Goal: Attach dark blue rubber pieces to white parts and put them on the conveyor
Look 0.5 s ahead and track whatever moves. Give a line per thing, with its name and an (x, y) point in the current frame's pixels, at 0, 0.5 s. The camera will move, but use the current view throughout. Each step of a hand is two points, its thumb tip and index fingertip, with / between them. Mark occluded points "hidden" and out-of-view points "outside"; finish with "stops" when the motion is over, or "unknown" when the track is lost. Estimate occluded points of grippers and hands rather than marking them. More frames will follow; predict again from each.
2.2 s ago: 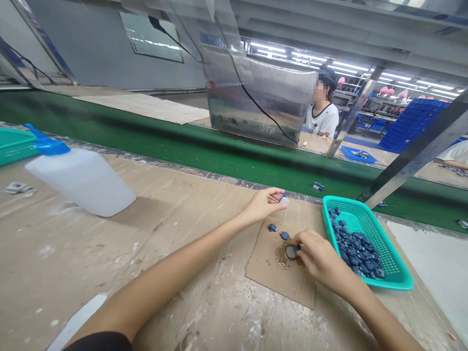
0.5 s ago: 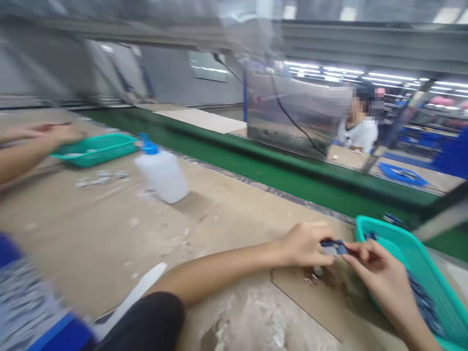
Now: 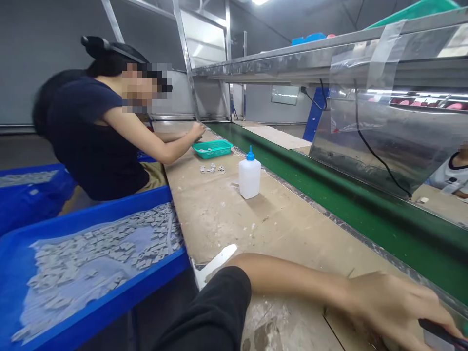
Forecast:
white and dark blue part: (433, 331) outside
left hand: outside/(456, 337) outside

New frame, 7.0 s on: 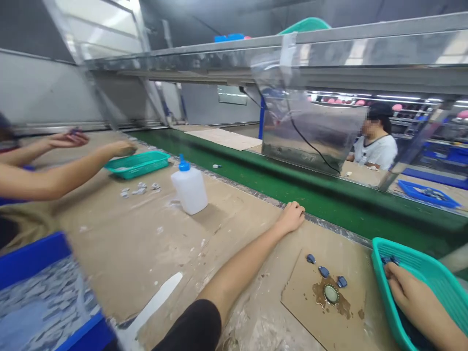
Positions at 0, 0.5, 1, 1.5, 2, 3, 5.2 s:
white and dark blue part: (216, 166) (216, 166) (216, 166) (216, 166) (248, 175) (317, 277) (347, 293)
dark blue rubber piece: hidden hidden hidden hidden hidden (345, 277) (352, 300)
left hand: (301, 214)/(303, 212) (302, 211)/(303, 210) (301, 211)/(305, 205) (243, 174)/(241, 159) (251, 175)/(251, 171) (319, 287)/(326, 273) (334, 298)/(353, 288)
right hand: (384, 274)/(379, 278) (396, 283)/(382, 278) (396, 268)/(387, 264) (397, 273)/(388, 266) (391, 274)/(386, 267) (349, 282)/(363, 284) (354, 307)/(342, 258)

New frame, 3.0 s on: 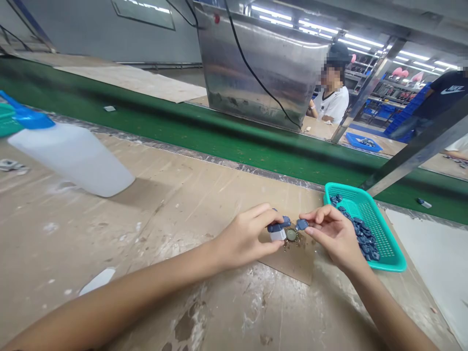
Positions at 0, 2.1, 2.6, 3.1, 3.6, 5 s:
white and dark blue part: (278, 230) (304, 245) (267, 158) (260, 164) (304, 164) (304, 164)
dark blue rubber piece: (302, 224) (307, 246) (270, 156) (264, 163) (309, 164) (309, 164)
white and dark blue part: (110, 108) (110, 108) (110, 108) (110, 108) (110, 108) (201, 111)
left hand: (279, 240)/(285, 226) (292, 246)/(309, 235) (268, 164)/(271, 158) (259, 167)/(264, 155) (262, 166)/(260, 154) (203, 130)/(207, 130)
right hand: (305, 228)/(317, 227) (309, 252)/(300, 210) (340, 218)/(332, 214) unknown

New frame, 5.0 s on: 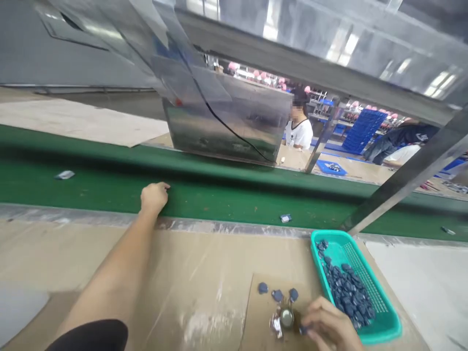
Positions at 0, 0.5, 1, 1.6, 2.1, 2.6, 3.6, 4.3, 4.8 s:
white and dark blue part: (167, 188) (260, 293) (337, 278) (309, 268) (311, 272) (321, 293) (320, 306) (202, 340) outside
dark blue rubber piece: (303, 330) (288, 313) (341, 266) (314, 265) (311, 266) (326, 289) (321, 293) (224, 302) (223, 291)
left hand: (170, 186)/(175, 185) (244, 272)/(250, 247) (313, 277)/(305, 244) (300, 277)/(309, 256) (304, 282)/(311, 256) (307, 291)/(326, 272) (307, 299)/(321, 276) (215, 308)/(219, 284) (183, 317)/(184, 288)
right hand: (304, 325)/(298, 328) (301, 313)/(285, 319) (343, 269)/(349, 259) (320, 273)/(332, 263) (317, 272)/(332, 267) (335, 295)/(308, 264) (330, 298)/(313, 272) (322, 307)/(317, 292) (227, 293)/(221, 292)

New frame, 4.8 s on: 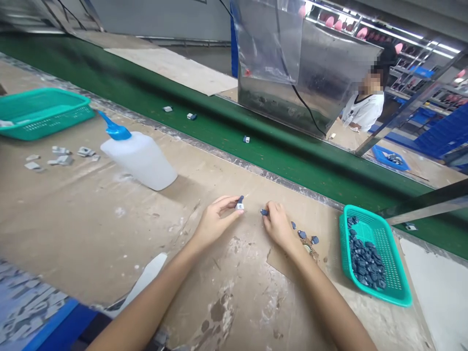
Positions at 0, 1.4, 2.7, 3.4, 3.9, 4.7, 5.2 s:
white and dark blue part: (240, 204) (256, 211) (314, 226) (296, 236) (316, 247) (354, 233) (331, 173)
dark blue rubber piece: (264, 212) (299, 238) stops
dark blue rubber piece: hidden hidden (359, 245) (311, 245) (327, 247) (362, 235) (334, 173)
white and dark blue part: (246, 139) (246, 139) (246, 139) (246, 139) (246, 139) (246, 139) (287, 163)
left hand: (243, 211)/(242, 198) (255, 219)/(252, 208) (307, 237)/(311, 225) (292, 246)/(300, 233) (309, 259)/(315, 244) (333, 234)/(342, 230) (337, 178)/(333, 173)
right hand: (264, 216)/(261, 213) (365, 234)/(361, 236) (354, 249)/(354, 243) (313, 252)/(307, 249) (320, 253)/(335, 256) (357, 249)/(361, 229) (372, 246)/(359, 239)

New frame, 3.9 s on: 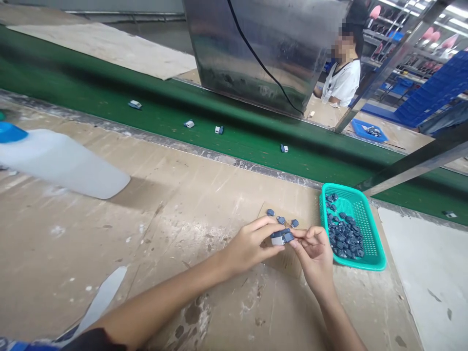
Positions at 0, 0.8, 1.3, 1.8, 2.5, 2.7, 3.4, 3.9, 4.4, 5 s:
white and dark blue part: (278, 238) (322, 216) (301, 152) stops
dark blue rubber piece: (288, 237) (330, 216) (303, 152) stops
white and dark blue part: (284, 148) (284, 148) (288, 156) (293, 168) (266, 228) (276, 232) (339, 277) (337, 164) (357, 178) (357, 178)
dark blue rubber piece: hidden hidden hidden hidden (284, 236) (290, 233) (338, 278) (344, 164) (360, 178) (360, 178)
white and dark blue part: (219, 130) (219, 130) (219, 130) (219, 130) (219, 130) (219, 130) (219, 130) (219, 130) (293, 149) (252, 187)
left hand: (282, 248)/(288, 230) (307, 217)/(317, 212) (317, 158)/(313, 154) (294, 172)/(293, 165) (274, 236)/(280, 217) (284, 241)/(289, 225) (316, 284)/(339, 281) (326, 171)/(326, 164) (294, 157)/(295, 148) (254, 196)/(254, 184)
right hand: (292, 240)/(308, 241) (332, 229)/(336, 207) (353, 221)/(340, 216) (353, 221)/(342, 219) (292, 236)/(292, 242) (297, 233)/(313, 235) (344, 296)/(320, 254) (339, 203)/(332, 196) (341, 201)/(340, 198) (334, 209)/(327, 204)

